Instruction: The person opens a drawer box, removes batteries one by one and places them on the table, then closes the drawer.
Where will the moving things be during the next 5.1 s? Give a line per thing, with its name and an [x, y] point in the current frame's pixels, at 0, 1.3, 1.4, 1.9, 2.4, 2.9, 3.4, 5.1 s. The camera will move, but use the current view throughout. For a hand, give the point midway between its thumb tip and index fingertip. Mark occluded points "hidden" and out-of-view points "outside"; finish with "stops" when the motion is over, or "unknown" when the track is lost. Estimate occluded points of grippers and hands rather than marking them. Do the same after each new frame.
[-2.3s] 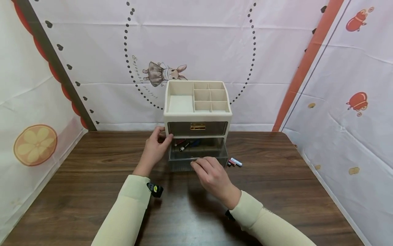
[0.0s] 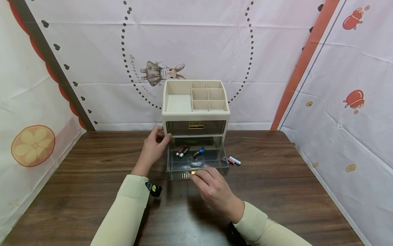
right hand: [190, 176] [201, 157] [202, 156] [201, 152] [201, 156] [205, 162] [207, 165] [205, 158]

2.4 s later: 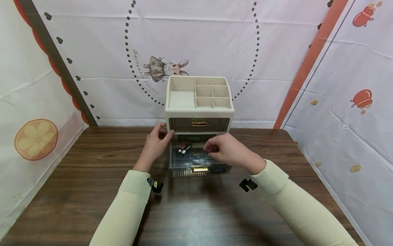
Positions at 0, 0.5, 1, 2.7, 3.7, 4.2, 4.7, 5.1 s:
blue battery: [216, 169] [216, 169] [216, 169] [207, 154] [211, 146] [220, 145] [228, 144] [234, 145]
right hand: [204, 154] [207, 160] [210, 163] [208, 155] [205, 147] [214, 146] [223, 147] [229, 148]

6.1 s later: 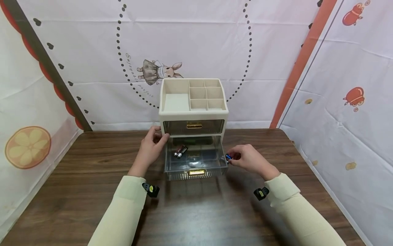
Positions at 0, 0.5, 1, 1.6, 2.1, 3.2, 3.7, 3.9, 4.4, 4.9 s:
blue battery: [229, 157] [229, 159] [229, 160] [229, 163] hidden hidden hidden hidden hidden [231, 171]
right hand: [226, 160] [225, 162] [225, 163] [225, 166] [226, 168] [226, 168] [225, 169] [225, 170] [226, 166] [224, 155]

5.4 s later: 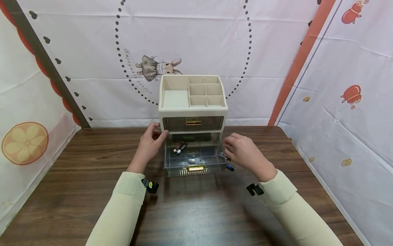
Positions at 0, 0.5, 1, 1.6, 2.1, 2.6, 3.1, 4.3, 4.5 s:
right hand: [222, 147] [215, 145] [203, 147] [191, 147] [183, 148] [178, 151] [177, 152] [182, 156] [183, 156]

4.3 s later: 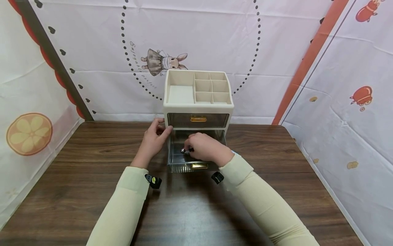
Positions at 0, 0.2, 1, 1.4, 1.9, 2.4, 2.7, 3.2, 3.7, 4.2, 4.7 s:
black battery: [189, 150] [190, 151] [201, 152] [206, 147] [211, 145] [218, 142] [224, 142] [230, 141] [234, 142] [237, 145] [238, 151]
right hand: [185, 152] [187, 153] [195, 153] [198, 149] [204, 146] [213, 144] [218, 143] [225, 143] [231, 145] [234, 147] [236, 152]

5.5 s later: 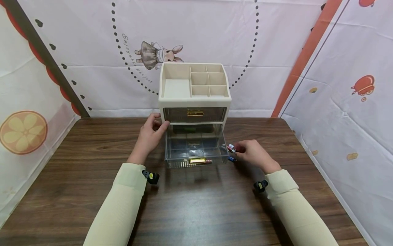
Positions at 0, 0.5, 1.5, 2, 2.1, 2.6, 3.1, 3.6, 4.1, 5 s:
right hand: [233, 152] [232, 155] [232, 155] [233, 151] [233, 150] [231, 144] [230, 141] [225, 137] [215, 138] [201, 150]

